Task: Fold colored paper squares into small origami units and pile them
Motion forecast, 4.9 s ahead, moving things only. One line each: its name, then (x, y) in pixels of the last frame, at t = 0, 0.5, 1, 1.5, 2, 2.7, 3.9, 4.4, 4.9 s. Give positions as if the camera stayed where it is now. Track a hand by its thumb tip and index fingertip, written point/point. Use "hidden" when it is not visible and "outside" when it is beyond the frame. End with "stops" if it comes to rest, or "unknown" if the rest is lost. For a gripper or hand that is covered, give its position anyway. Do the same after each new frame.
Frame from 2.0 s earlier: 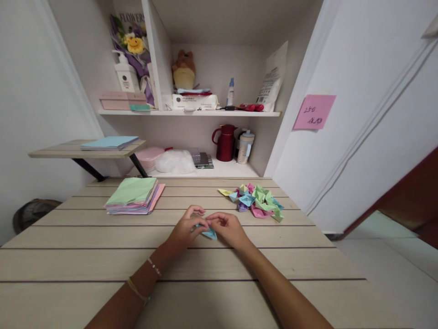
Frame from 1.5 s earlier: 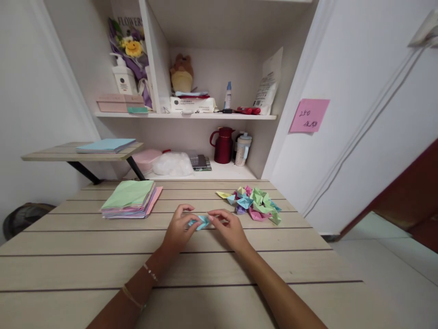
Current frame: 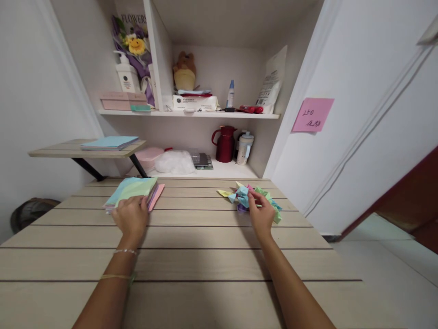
light green paper square: (135, 191) (207, 204) (207, 206) (211, 206) (204, 208) (213, 225) (207, 210) stops
left hand: (147, 198)/(145, 199) (187, 214)/(191, 209) (193, 216)/(191, 205) (199, 216)/(191, 207) (204, 220)/(196, 208) (204, 257)/(212, 217) (204, 221)/(200, 222) (198, 213)/(191, 203) (197, 214)/(189, 199)
right hand: (252, 197)/(250, 193) (222, 218)/(232, 189) (218, 219)/(215, 212) (221, 209)/(226, 201) (217, 212)/(227, 198) (221, 210)/(219, 202) (215, 214)/(213, 210) (213, 216)/(209, 216) (213, 220)/(208, 216)

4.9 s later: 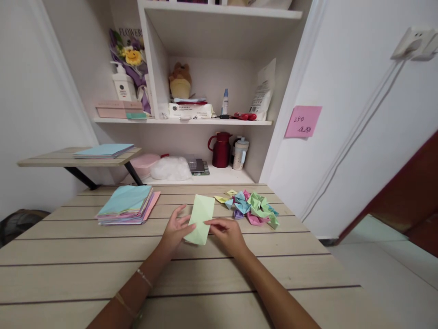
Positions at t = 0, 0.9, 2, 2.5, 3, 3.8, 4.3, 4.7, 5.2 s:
light green paper square: (200, 219) (210, 213) (197, 234) (201, 230) (202, 231) (205, 229) (197, 229) (191, 228) (207, 232)
left hand: (193, 222)/(186, 206) (198, 230)/(195, 212) (194, 221)/(196, 216) (202, 237)/(202, 219) (200, 230)/(198, 216) (200, 229)/(198, 219) (199, 234)/(201, 221) (194, 231)/(197, 217) (200, 234)/(201, 225)
right hand: (210, 228)/(205, 224) (210, 226)/(213, 225) (205, 241)/(201, 233) (208, 227)/(210, 217) (210, 224)/(209, 224) (205, 234)/(203, 220) (202, 242)/(198, 217) (201, 243)/(196, 217) (212, 227)/(206, 220)

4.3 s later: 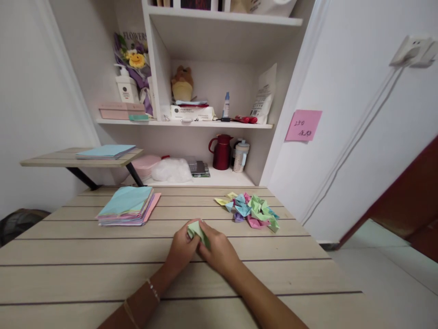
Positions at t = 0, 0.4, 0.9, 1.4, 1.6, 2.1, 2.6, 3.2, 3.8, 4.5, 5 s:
light green paper square: (197, 231) (191, 230) (207, 235) (205, 232) (202, 229) (204, 231) (204, 232) (205, 227) (203, 224) (203, 225) (204, 236)
left hand: (199, 236)/(201, 223) (194, 233)/(197, 220) (200, 236)/(201, 227) (198, 233)/(197, 228) (196, 226)/(195, 225) (203, 247)/(200, 230) (204, 241)/(199, 231) (201, 232)/(198, 229) (202, 233)/(195, 211) (197, 227)/(195, 227) (203, 234)/(201, 227)
right hand: (202, 245)/(198, 219) (201, 245)/(196, 219) (212, 229)/(206, 222) (213, 229)/(210, 227) (213, 228)/(210, 226) (214, 226)/(213, 225) (213, 227)/(211, 225) (222, 217)/(217, 207) (212, 227)/(208, 222) (209, 235)/(207, 225) (208, 231)/(205, 228)

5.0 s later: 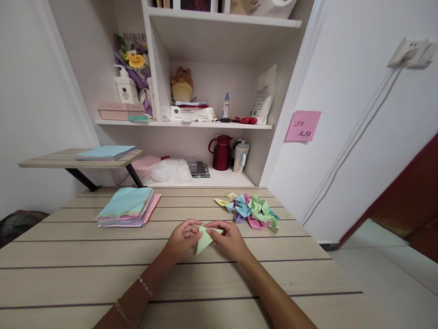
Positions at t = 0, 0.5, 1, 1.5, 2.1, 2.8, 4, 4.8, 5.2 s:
left hand: (203, 235)/(202, 228) (198, 229)/(196, 228) (202, 232)/(199, 231) (206, 238)/(199, 223) (204, 238)/(199, 221) (203, 242)/(204, 233) (202, 235)/(201, 236) (202, 235)/(201, 238) (199, 234)/(199, 231)
right hand: (208, 232)/(205, 229) (207, 233)/(203, 226) (209, 236)/(206, 233) (215, 235)/(209, 227) (210, 230)/(207, 225) (205, 237)/(200, 233) (210, 228)/(204, 219) (212, 225)/(208, 216) (209, 237)/(207, 224)

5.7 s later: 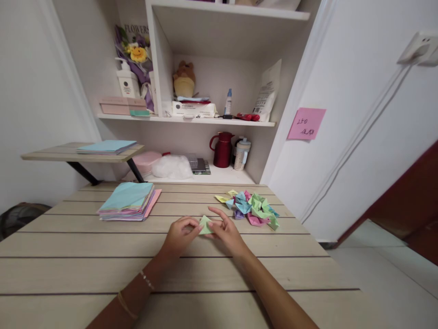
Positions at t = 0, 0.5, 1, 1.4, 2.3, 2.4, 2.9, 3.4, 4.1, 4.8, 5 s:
light green paper square: (205, 226) (205, 221) (203, 221) (203, 223) (201, 224) (203, 224) (195, 227) (201, 226) stops
left hand: (201, 228)/(199, 228) (203, 230)/(198, 223) (205, 231)/(199, 226) (204, 229)/(199, 226) (205, 231)/(201, 230) (204, 230)/(203, 225) (197, 231)/(198, 216) (200, 230)/(197, 219) (199, 227)/(197, 219) (197, 230)/(196, 226) (197, 226)/(196, 227)
right hand: (210, 226)/(209, 209) (207, 226)/(200, 218) (208, 224)/(201, 221) (209, 223)/(201, 220) (206, 233)/(201, 233) (208, 232)/(204, 229) (203, 233)/(198, 220) (207, 228)/(201, 218) (206, 227)/(200, 215) (204, 231)/(201, 225) (206, 227)/(203, 227)

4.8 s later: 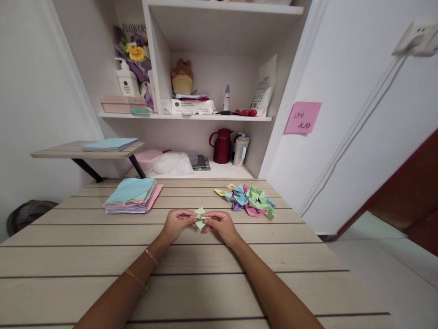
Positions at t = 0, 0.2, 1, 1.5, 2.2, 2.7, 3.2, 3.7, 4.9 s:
light green paper square: (200, 218) (200, 218) (202, 213) (202, 209) (201, 213) (200, 217) (199, 224) (199, 218) (201, 218)

